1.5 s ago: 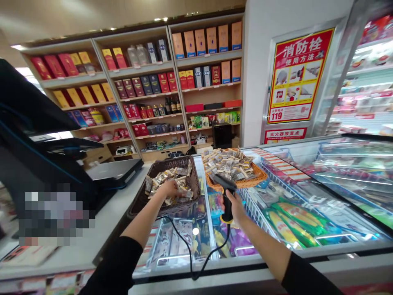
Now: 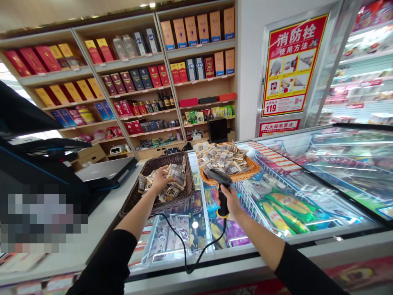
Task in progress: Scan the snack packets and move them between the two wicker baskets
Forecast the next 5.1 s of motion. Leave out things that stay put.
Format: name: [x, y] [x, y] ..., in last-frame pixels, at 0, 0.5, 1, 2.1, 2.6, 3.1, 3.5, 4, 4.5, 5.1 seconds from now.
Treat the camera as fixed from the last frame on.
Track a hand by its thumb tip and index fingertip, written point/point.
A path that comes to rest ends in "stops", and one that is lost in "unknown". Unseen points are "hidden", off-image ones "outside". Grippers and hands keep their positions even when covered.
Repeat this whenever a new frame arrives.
black and yellow barcode scanner: [222, 189] [221, 190] [225, 185] [223, 185] [234, 179] [230, 183] [230, 183] [228, 184] [227, 185] [222, 185]
small clear snack packet: [176, 174] [183, 167] [199, 162] [198, 165] [208, 163] hidden hidden hidden hidden hidden
small clear snack packet: hidden hidden hidden hidden hidden hidden [177, 176] [179, 176] [184, 179] [204, 164]
left hand: [177, 179]/[169, 168] [186, 175]/[184, 170] [199, 162]/[198, 158] [198, 163]/[196, 163] [214, 166]/[208, 165] [179, 184]/[172, 186] [180, 180]/[178, 176] [178, 169]/[183, 175] [185, 182]/[184, 175] [202, 170]/[203, 172]
right hand: [221, 185]/[219, 191] [220, 185]/[219, 191] [220, 186]/[222, 192] [220, 184]/[221, 193] [234, 175]/[233, 180] [229, 179]/[228, 183] [230, 180]/[228, 183] [227, 182]/[226, 187] [225, 182]/[225, 190] [219, 186]/[218, 196]

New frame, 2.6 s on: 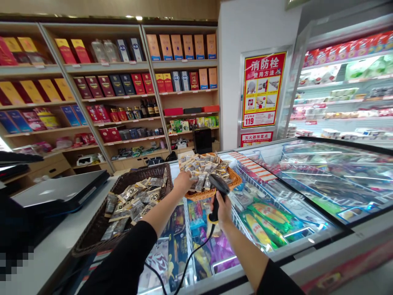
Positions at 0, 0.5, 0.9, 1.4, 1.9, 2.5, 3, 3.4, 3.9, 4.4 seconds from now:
black and yellow barcode scanner: [217, 195] [213, 200] [213, 200] [211, 201] [209, 202] [205, 203] [202, 204] [214, 195] [217, 194] [213, 200]
small clear snack packet: hidden hidden [156, 194] [158, 194] [163, 197] [186, 179] [186, 181] [184, 171] hidden hidden
left hand: [197, 181]/[192, 179] [158, 203]/[149, 206] [159, 198]/[157, 194] [157, 186]/[163, 192] [164, 202]/[164, 192] [184, 186]/[186, 188] [184, 187]/[186, 188] [183, 174]/[182, 168] [167, 185]/[167, 182] [164, 207]/[168, 193]
right hand: [217, 191]/[216, 195] [212, 196]/[211, 200] [212, 197]/[211, 200] [210, 199]/[209, 204] [208, 200]/[207, 208] [201, 204]/[201, 215] [199, 205]/[198, 215] [216, 193]/[212, 194] [217, 192]/[214, 193] [214, 196]/[212, 198]

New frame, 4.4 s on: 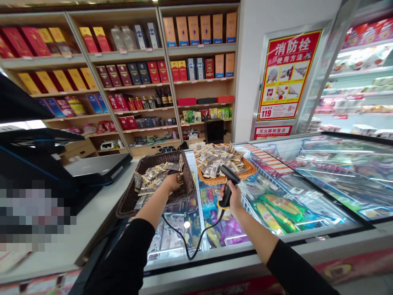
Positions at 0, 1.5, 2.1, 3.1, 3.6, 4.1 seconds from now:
black and yellow barcode scanner: [228, 184] [215, 185] [214, 185] [219, 186] [221, 187] [221, 188]
small clear snack packet: [179, 178] [189, 165] [190, 166] [220, 154] hidden hidden
left hand: [181, 187]/[184, 176] [192, 165]/[185, 173] [191, 166]/[185, 174] [220, 156]/[219, 152] [166, 184]/[156, 182] unknown
right hand: [230, 180]/[227, 182] [213, 188]/[215, 194] [212, 190]/[213, 195] unknown

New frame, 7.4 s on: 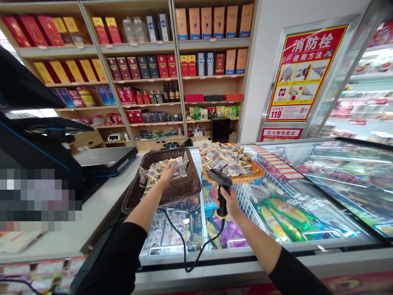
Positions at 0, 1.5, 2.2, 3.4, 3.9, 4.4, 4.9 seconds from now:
black and yellow barcode scanner: [221, 188] [247, 176] [214, 196] [219, 186] [232, 182] [244, 177] [224, 185]
small clear snack packet: [178, 167] [212, 160] hidden hidden hidden hidden hidden
small clear snack packet: hidden hidden hidden [193, 161] [197, 162] [219, 162] hidden
left hand: [180, 166]/[179, 164] [216, 169]/[212, 164] [163, 181]/[160, 178] [197, 164]/[194, 166] [202, 164]/[198, 164] [225, 170]/[219, 168] [171, 176]/[168, 173]
right hand: [220, 188]/[217, 191] [252, 173]/[243, 175] [214, 192]/[212, 196] [216, 191]/[218, 196] [231, 180]/[228, 182] [246, 174]/[241, 176] [225, 183]/[222, 186]

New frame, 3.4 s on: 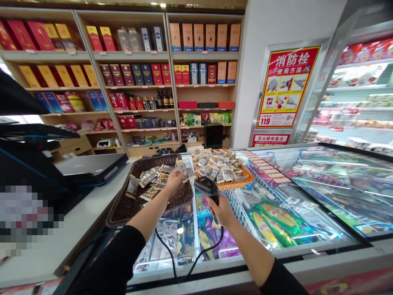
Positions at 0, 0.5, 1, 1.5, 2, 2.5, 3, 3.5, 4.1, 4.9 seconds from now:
black and yellow barcode scanner: [210, 193] [222, 189] [234, 184] [215, 192] [210, 197] [211, 199] [210, 198] [209, 192] [209, 194] [233, 186]
small clear snack packet: [185, 169] [188, 169] [211, 169] hidden hidden hidden hidden hidden hidden hidden
small clear snack packet: hidden hidden hidden hidden hidden [165, 186] [172, 172] [186, 172] [188, 172] [212, 169]
left hand: [189, 172]/[186, 173] [193, 171]/[190, 172] [217, 177]/[211, 175] [162, 185]/[159, 181] [168, 194]/[165, 184] [166, 187]/[167, 188] [170, 170]/[173, 172] [188, 174]/[184, 180] [187, 173]/[182, 180] [215, 173]/[214, 174]
right hand: [207, 199]/[209, 204] [222, 187]/[218, 189] [236, 180]/[232, 182] [216, 190]/[213, 193] [211, 194]/[207, 195] [212, 195]/[210, 199] [210, 196]/[208, 200] [207, 199]/[208, 205] [206, 200]/[209, 204] [234, 183]/[231, 188]

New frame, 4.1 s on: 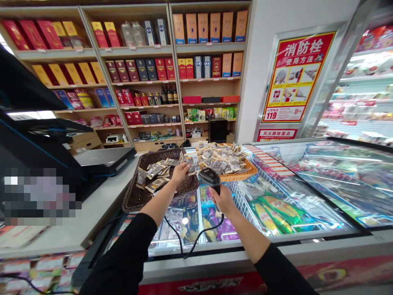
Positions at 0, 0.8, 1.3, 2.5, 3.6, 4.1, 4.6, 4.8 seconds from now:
black and yellow barcode scanner: [212, 184] [235, 176] [227, 178] [215, 180] [224, 175] [239, 172] [215, 180] [211, 185]
small clear snack packet: [192, 164] [216, 161] hidden hidden hidden hidden hidden hidden
small clear snack packet: hidden hidden hidden [187, 163] [189, 158] [210, 153] hidden hidden
left hand: [192, 165]/[187, 171] [219, 165]/[217, 166] [179, 173]/[175, 175] [189, 169]/[188, 164] [189, 163]/[189, 157] [214, 156]/[217, 154] [172, 172]/[172, 169] [165, 184]/[161, 179]
right hand: [210, 188]/[212, 192] [236, 173]/[233, 178] [226, 178]/[223, 179] [212, 180]/[211, 188] [225, 174]/[221, 174] [241, 169]/[237, 174] [215, 178]/[211, 180] [210, 182]/[207, 184]

